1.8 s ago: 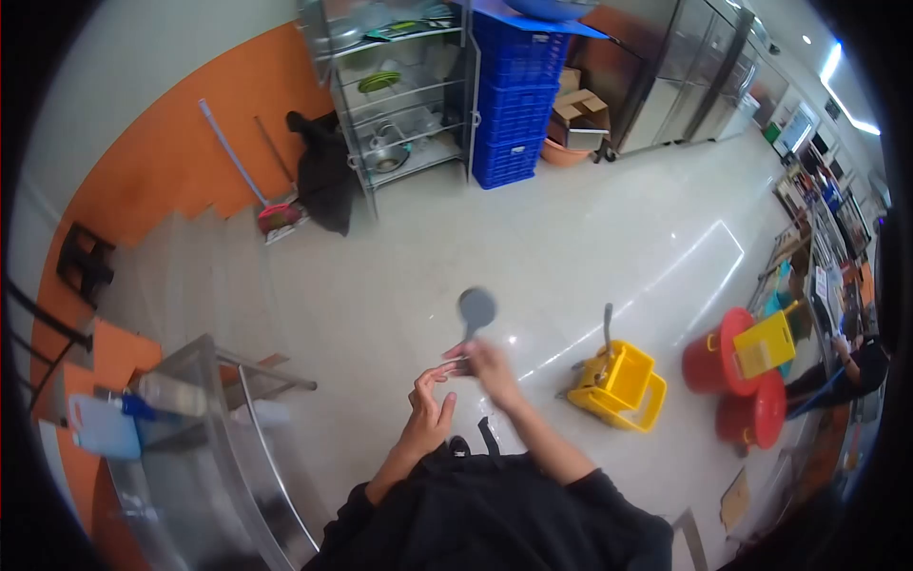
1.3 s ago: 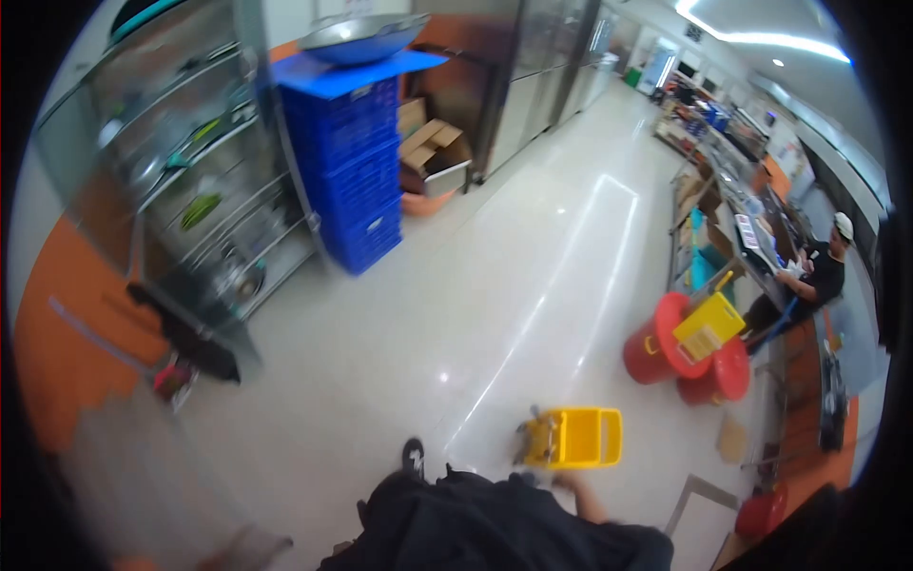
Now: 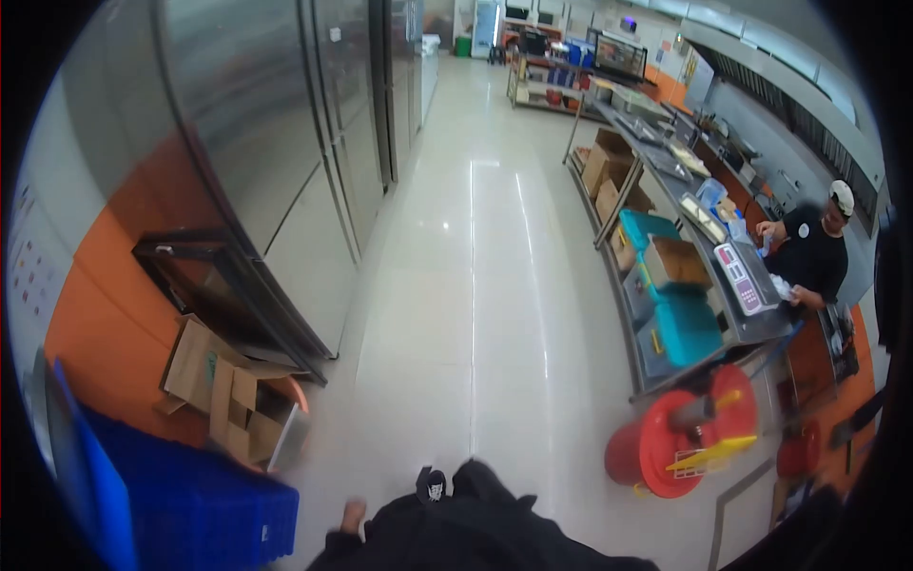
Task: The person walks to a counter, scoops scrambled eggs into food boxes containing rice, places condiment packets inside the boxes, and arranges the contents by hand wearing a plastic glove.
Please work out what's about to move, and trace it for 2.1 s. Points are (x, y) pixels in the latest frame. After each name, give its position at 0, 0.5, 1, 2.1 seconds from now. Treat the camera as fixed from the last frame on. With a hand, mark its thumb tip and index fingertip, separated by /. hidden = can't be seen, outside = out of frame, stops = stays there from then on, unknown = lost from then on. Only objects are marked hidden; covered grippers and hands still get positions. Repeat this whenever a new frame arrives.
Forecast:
gray serving ladle: hidden (540, 333) hidden (502, 120)
left hand: (368, 502)/(366, 503) (388, 318)/(385, 321) (410, 264)/(407, 264) (443, 134)/(439, 139)
right hand: (533, 508)/(541, 508) (534, 336)/(535, 342) (525, 235)/(527, 240) (502, 121)/(501, 123)

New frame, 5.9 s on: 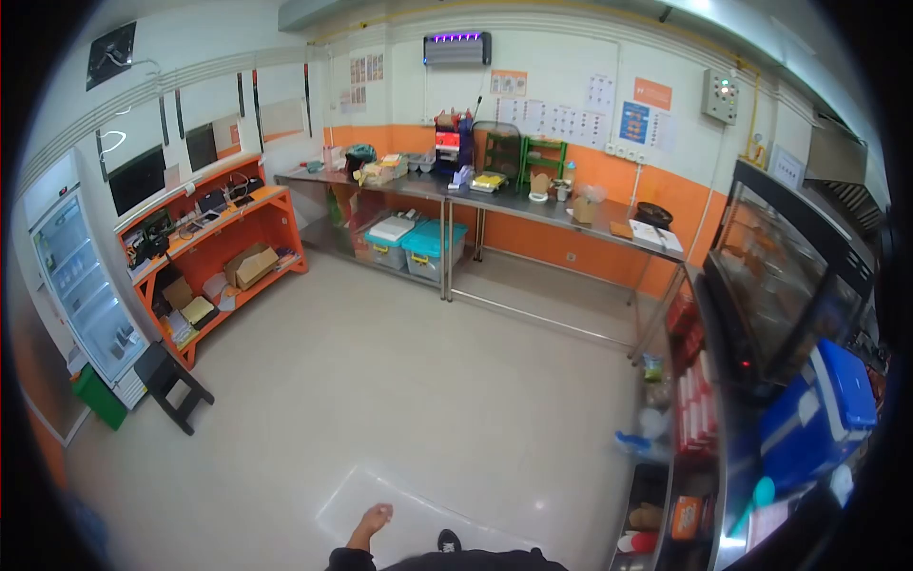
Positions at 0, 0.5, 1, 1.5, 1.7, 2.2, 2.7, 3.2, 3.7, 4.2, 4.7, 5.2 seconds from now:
gray serving ladle: hidden (486, 356) (544, 345) (507, 189) (505, 184) (500, 176) (504, 175) (506, 166) (493, 162) (487, 177) stops
left hand: (389, 505)/(394, 505) (400, 419)/(398, 431) (452, 274)/(450, 277) (434, 214)/(431, 215) (455, 193)/(455, 192) (475, 174)/(475, 171) (471, 174)/(467, 172) (480, 178)/(478, 175) (469, 170)/(468, 170) (467, 177)/(464, 179) stops
right hand: outside (484, 365)/(493, 367) (527, 353)/(530, 354) (502, 192)/(502, 196) (499, 186)/(499, 189) (495, 179)/(496, 181) (498, 178)/(498, 179) (499, 169)/(498, 170) (496, 164)/(497, 165) (487, 180)/(487, 179) (478, 180)/(479, 181) (477, 179)/(479, 180)

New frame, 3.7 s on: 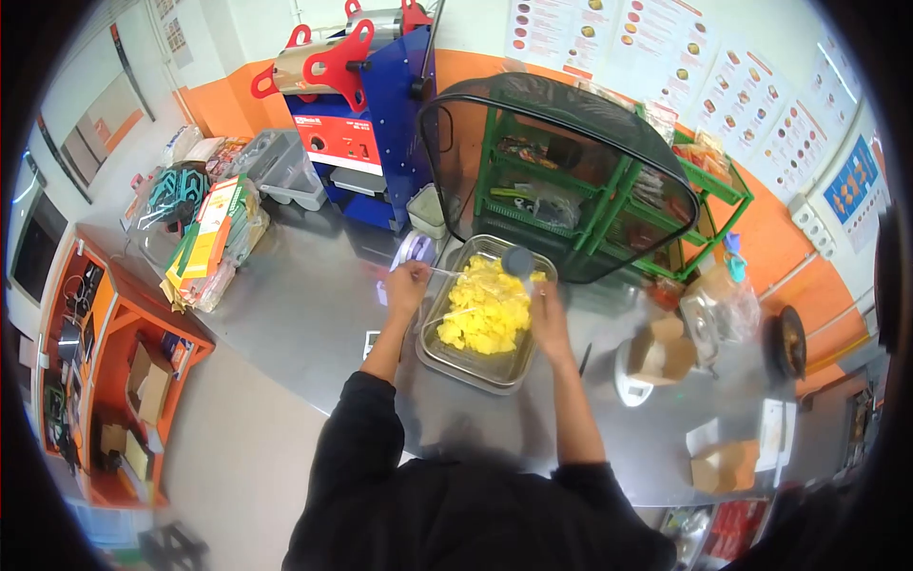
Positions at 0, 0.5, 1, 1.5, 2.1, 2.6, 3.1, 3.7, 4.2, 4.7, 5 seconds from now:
gray serving ladle: (524, 268) (494, 339) (479, 342) (469, 347) (463, 338) (476, 328) (452, 322) (448, 327) (596, 361) (672, 361) (681, 353)
left hand: (427, 270)/(423, 266) (423, 344)/(413, 336) (425, 345)/(425, 341) (423, 344)/(425, 338) (418, 345)/(425, 337) (419, 345)/(424, 339) (423, 350)/(425, 339) (418, 355)/(423, 341) (426, 374)/(433, 379) (562, 415)/(564, 414) unknown
right hand: (535, 290)/(535, 290) (495, 374)/(495, 359) (464, 365)/(467, 360) (458, 372)/(464, 368) (479, 331)/(473, 337) (511, 308)/(506, 321) (450, 300)/(464, 315) (476, 302)/(478, 312) (633, 372)/(625, 381) (688, 366)/(684, 368) (686, 369)/(686, 366)

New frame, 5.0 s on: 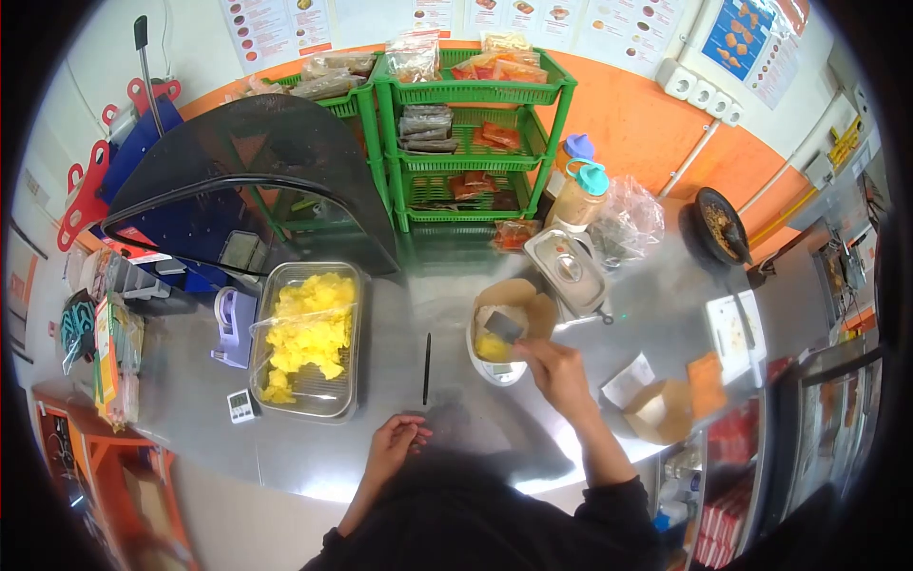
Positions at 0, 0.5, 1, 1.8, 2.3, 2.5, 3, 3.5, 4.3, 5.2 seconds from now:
gray serving ladle: (508, 331) (512, 334) (500, 344) (520, 314) (519, 314) (512, 320) (522, 310) (509, 333) (607, 351) (568, 301)
right hand: (522, 350)/(524, 345) (527, 347)/(530, 344) (517, 354)/(518, 350) (527, 330)/(529, 328) (528, 333)/(530, 327) (522, 335)/(522, 330) (535, 331)/(531, 326) (518, 350)/(515, 345) (593, 388)/(596, 380) (556, 330)/(572, 333)

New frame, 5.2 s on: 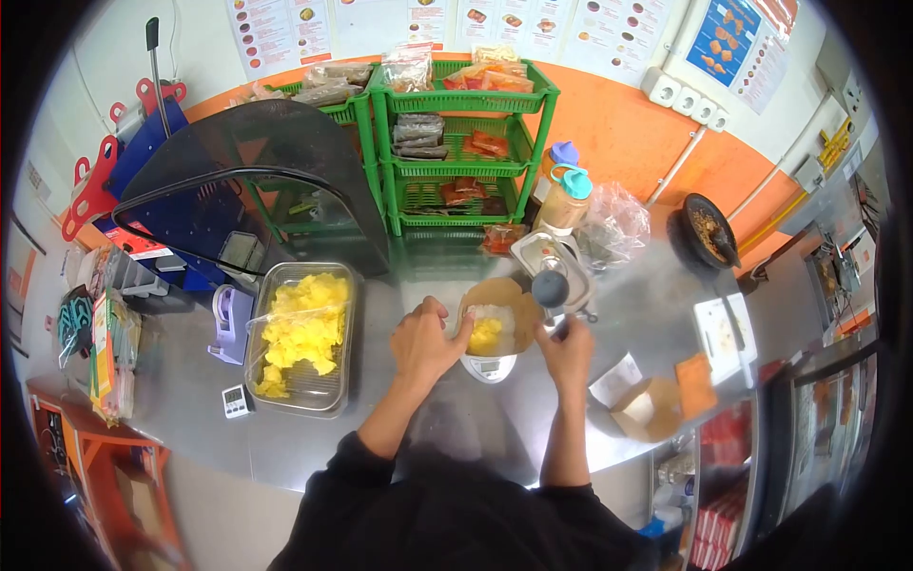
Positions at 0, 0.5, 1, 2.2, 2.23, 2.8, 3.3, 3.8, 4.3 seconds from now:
gray serving ladle: (551, 297) (515, 241) (642, 322) (534, 301) (533, 300) (575, 345) (550, 352) (578, 373) (272, 371)
brown paper food box with rice: (498, 318) (468, 279) (464, 261) stops
brown paper food box with rice: (648, 408) (648, 408) (648, 408) (497, 320) (499, 319) (504, 327) stops
left hand: (468, 317)/(441, 320) (438, 281)/(430, 285) (500, 281)/(479, 263) (469, 334)/(462, 342) (470, 333)/(462, 341) (441, 348)/(436, 342) (435, 330)/(438, 323) (417, 389)/(424, 368) (263, 421)/(262, 408)
right hand: (539, 325)/(555, 328) (517, 272)/(523, 273) (629, 340)/(640, 336) (541, 325)/(548, 327) (540, 324)/(548, 327) (557, 357)/(558, 361) (536, 360)/(526, 358) (556, 395)/(557, 377) (292, 399)/(287, 386)

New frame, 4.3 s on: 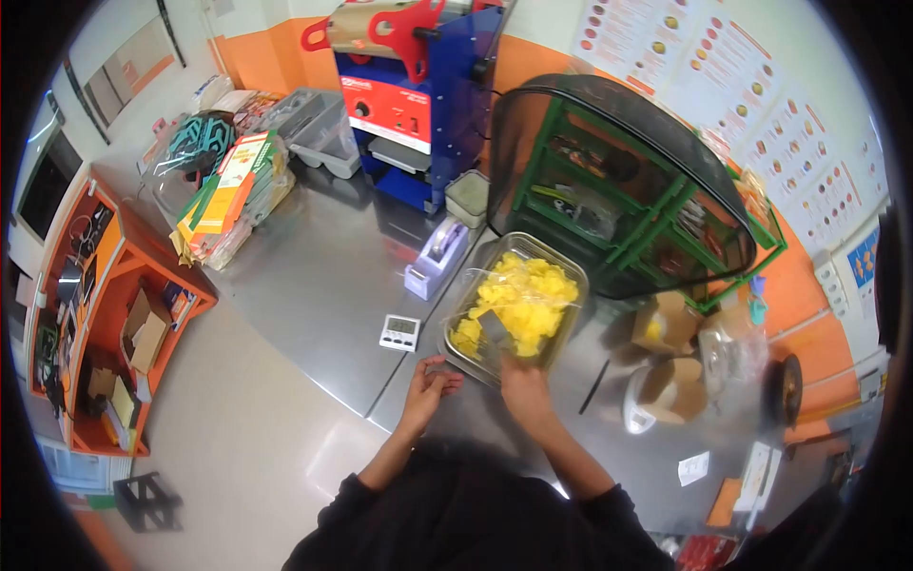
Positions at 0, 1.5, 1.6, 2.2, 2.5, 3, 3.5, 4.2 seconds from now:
gray serving ladle: (498, 334) (494, 340) (494, 343) (481, 340) (565, 342) (701, 395) (681, 394) (613, 360)
left hand: (446, 373)/(444, 357) (452, 371)/(445, 337) (452, 371)/(445, 338) (450, 370)/(445, 334) (436, 369)/(428, 346) (469, 372)/(456, 351) (465, 380)/(453, 358) (446, 381)/(440, 366)
right hand: (507, 370)/(506, 355) (508, 354)/(508, 353) (506, 360)/(504, 356) (507, 343)/(495, 346) (591, 359)/(576, 356) (706, 409)/(700, 410) (681, 412)/(680, 416) (626, 388)/(623, 378)

